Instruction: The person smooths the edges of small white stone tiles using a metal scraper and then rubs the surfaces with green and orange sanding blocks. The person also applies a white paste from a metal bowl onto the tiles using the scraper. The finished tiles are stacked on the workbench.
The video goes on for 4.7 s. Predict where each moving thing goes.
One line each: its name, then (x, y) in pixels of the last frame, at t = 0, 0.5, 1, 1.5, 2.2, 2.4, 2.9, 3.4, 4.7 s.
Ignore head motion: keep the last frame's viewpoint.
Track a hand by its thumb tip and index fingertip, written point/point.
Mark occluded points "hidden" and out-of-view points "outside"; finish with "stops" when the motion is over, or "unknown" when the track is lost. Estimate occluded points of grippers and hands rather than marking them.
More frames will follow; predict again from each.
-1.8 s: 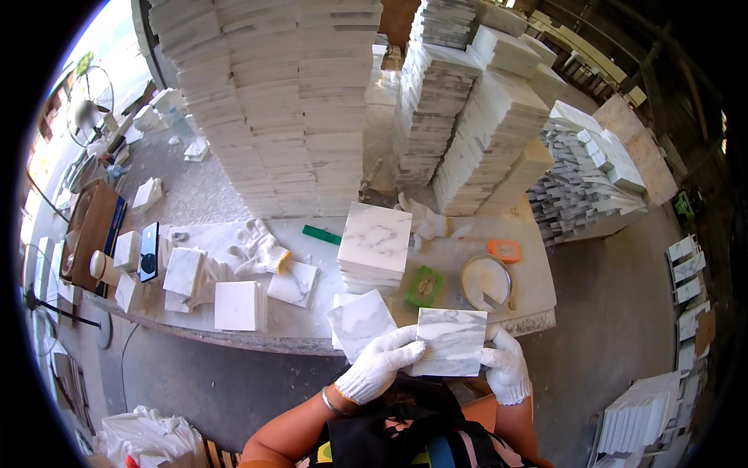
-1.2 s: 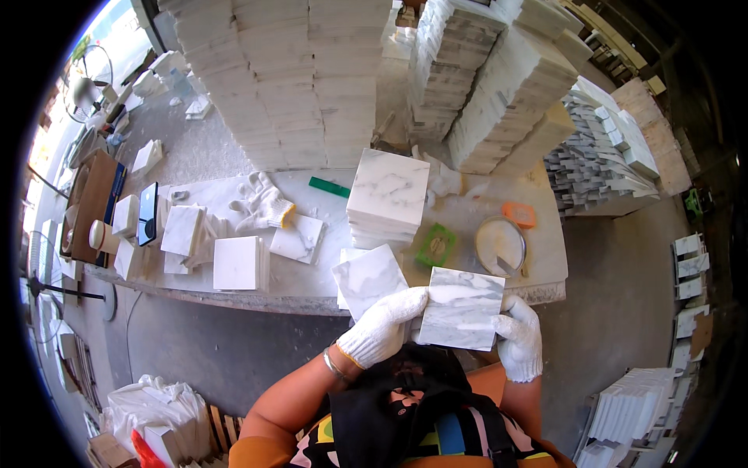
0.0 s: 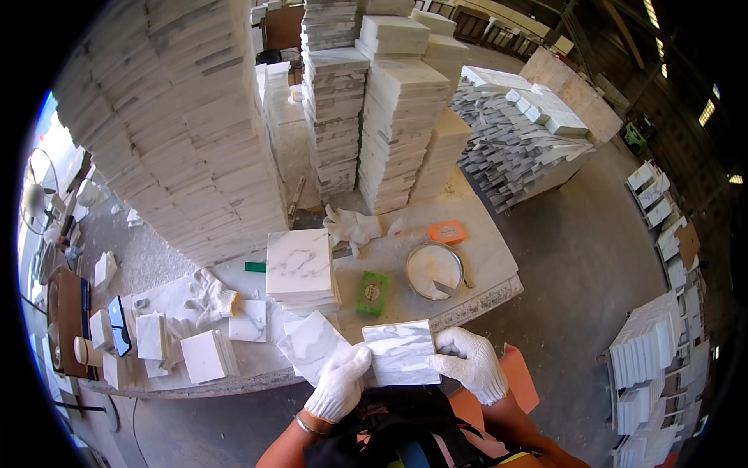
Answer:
white marble tile with bold gray streaks: (401, 353) (398, 352) (393, 349) (393, 355) (404, 356) (407, 357) (418, 336) (428, 319) (416, 320)
left hand: (367, 349)/(386, 343) (379, 362)/(384, 344) (377, 368)/(376, 344) (376, 366)/(375, 350) (386, 362)/(388, 348) (390, 362)/(392, 350) (401, 340)/(403, 331) (408, 325)/(406, 317) (412, 331)/(408, 312)
right hand: (430, 362)/(432, 350) (431, 359)/(431, 347) (427, 342)/(424, 305) (413, 323)/(412, 300) (424, 322)/(422, 302) (423, 324)/(422, 301) (448, 293)/(440, 285) (453, 297)/(442, 294) (437, 291)/(439, 282)

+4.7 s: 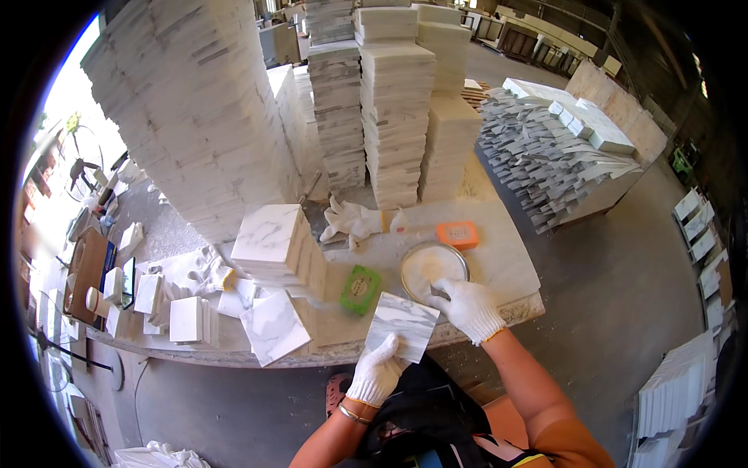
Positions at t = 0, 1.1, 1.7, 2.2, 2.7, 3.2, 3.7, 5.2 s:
white marble tile with bold gray streaks: (401, 328) (399, 317) (399, 319) (383, 330) (373, 339) (384, 334) (396, 327) (402, 323)
short metal scraper blade: (438, 291) (440, 280) (447, 284) (446, 285) (430, 293) (432, 296) (445, 290) (450, 279)
left hand: (392, 337)/(395, 318) (394, 324)/(392, 312) (392, 326)/(390, 313) (375, 342)/(373, 325) (366, 354)/(364, 337) (377, 348)/(376, 329) (389, 338)/(388, 324) (395, 333)/(393, 319)
right hand: (432, 298)/(438, 290) (454, 285)/(447, 284) (466, 295)/(459, 291) (467, 296)/(459, 291) (456, 301)/(448, 295) (454, 307)/(446, 300) (464, 307)/(456, 300) (469, 305)/(462, 296)

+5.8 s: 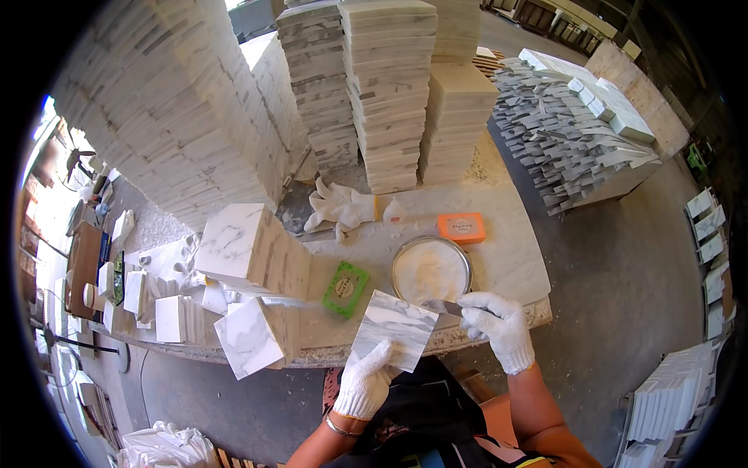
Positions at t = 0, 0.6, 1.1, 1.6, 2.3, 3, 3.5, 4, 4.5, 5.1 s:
short metal scraper blade: (445, 308) (458, 288) (448, 283) stops
small white glue bottle with nozzle: (394, 211) (394, 211) (394, 211) (399, 209) (449, 300) (442, 315) (442, 315) (441, 315) (441, 314) (409, 222)
right hand: (470, 313)/(461, 303) (477, 293)/(469, 286) (461, 282)/(461, 274) (400, 224)/(401, 204) (459, 319)/(451, 293) (459, 327)/(453, 315) (457, 329)/(447, 311) (458, 326)/(451, 312) (457, 324)/(452, 312) (414, 237)/(414, 219)

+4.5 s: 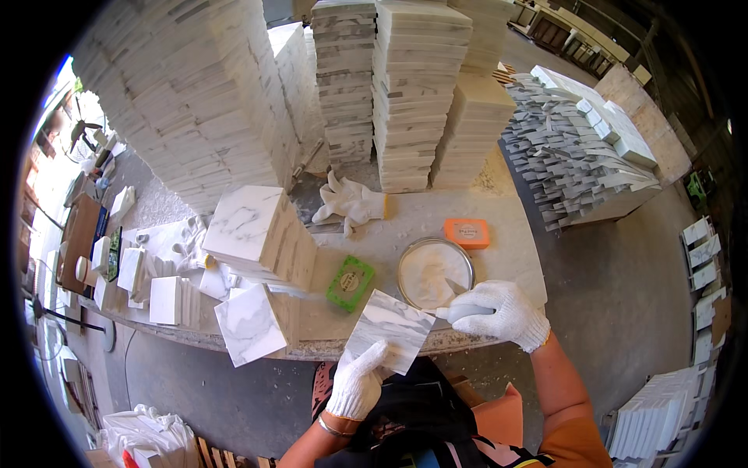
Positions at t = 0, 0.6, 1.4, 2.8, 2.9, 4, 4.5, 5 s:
white marble tile with bold gray streaks: (390, 332) (387, 327) (388, 319) (393, 310) (393, 310) (388, 309) (388, 310) (380, 310)
small white glue bottle with nozzle: (446, 314) (419, 223) (396, 218) stops
left hand: (379, 344)/(380, 328) (375, 340)/(377, 322) (381, 332)/(379, 312) (388, 322)/(383, 300) (388, 322)/(383, 300) (383, 320)/(379, 299) (379, 319)/(376, 300) (373, 319)/(370, 302)
right hand: (460, 325)/(456, 312) (423, 238)/(423, 220) (421, 228)/(419, 214) (468, 296)/(464, 290) (468, 297)/(464, 290) (470, 301)/(464, 295) (455, 258)/(457, 246) (403, 234)/(401, 220)

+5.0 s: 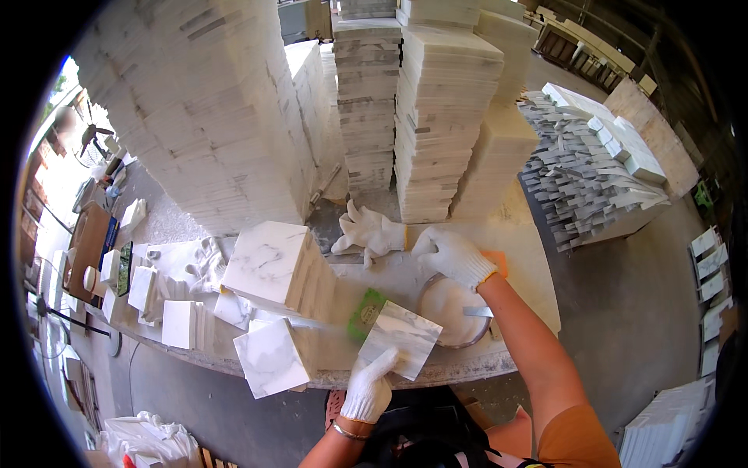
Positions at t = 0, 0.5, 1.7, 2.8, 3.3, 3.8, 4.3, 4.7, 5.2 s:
white marble tile with bold gray streaks: (400, 340) (403, 344) (404, 347) (404, 347) (406, 347) (401, 346) (401, 343) (405, 337) (406, 325)
small white glue bottle with nozzle: (423, 248) (461, 326) (460, 336) (457, 333) (457, 332) (455, 258) (427, 240) stops
left hand: (393, 351)/(390, 332) (396, 355)/(393, 335) (397, 358)/(396, 338) (397, 357)/(397, 337) (400, 358)/(398, 338) (396, 356)/(394, 336) (396, 355)/(393, 336) (403, 350)/(400, 329) (408, 339)/(404, 321)
right hand: (424, 264)/(422, 250) (477, 338)/(471, 319) (477, 346)/(467, 330) (474, 343)/(466, 328) (474, 342)/(465, 329) (461, 272)/(458, 258) (429, 247)/(430, 240) (481, 303)/(486, 294) (481, 313)/(474, 308)

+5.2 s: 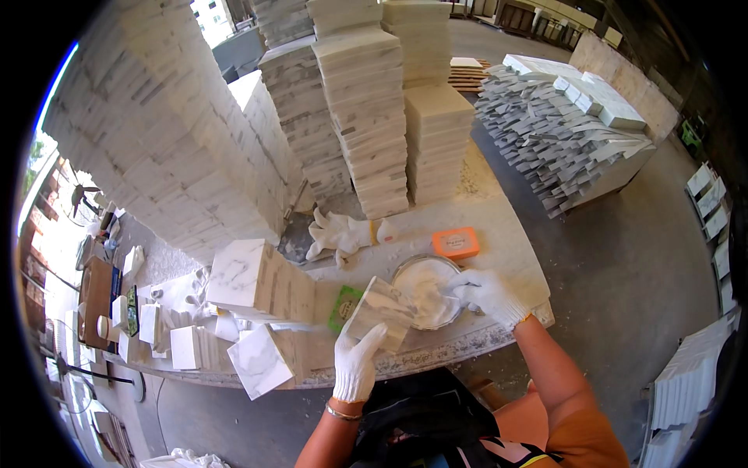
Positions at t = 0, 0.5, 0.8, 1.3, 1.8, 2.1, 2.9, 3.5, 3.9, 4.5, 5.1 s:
white marble tile with bold gray streaks: (380, 316) (392, 303) (391, 305) (392, 341) (377, 368) (362, 358) (381, 363) (421, 375) (523, 306) (524, 289) (526, 289)
short metal scraper blade: (448, 289) (447, 284) (477, 294) (502, 289) (512, 265) (495, 277) (493, 281) (554, 265) (574, 280) (556, 277) (551, 279)
left hand: (382, 329)/(378, 312) (398, 320)/(394, 303) (394, 322)/(385, 301) (385, 351)/(384, 330) (366, 364)/(368, 354) (352, 375)/(356, 370) (362, 371)/(358, 363) (411, 378)/(407, 356) (522, 306)/(515, 295) (524, 307)/(510, 266) (527, 317)/(520, 275)
right hand: (457, 292)/(450, 289) (462, 292)/(456, 284) (493, 306)/(490, 291) (508, 299)/(505, 290) (518, 278)/(515, 283) (505, 295)/(502, 299) (501, 296)/(498, 300) (545, 275)/(540, 279) (568, 292)/(561, 292) (555, 289)/(548, 279) (551, 293)/(544, 283)

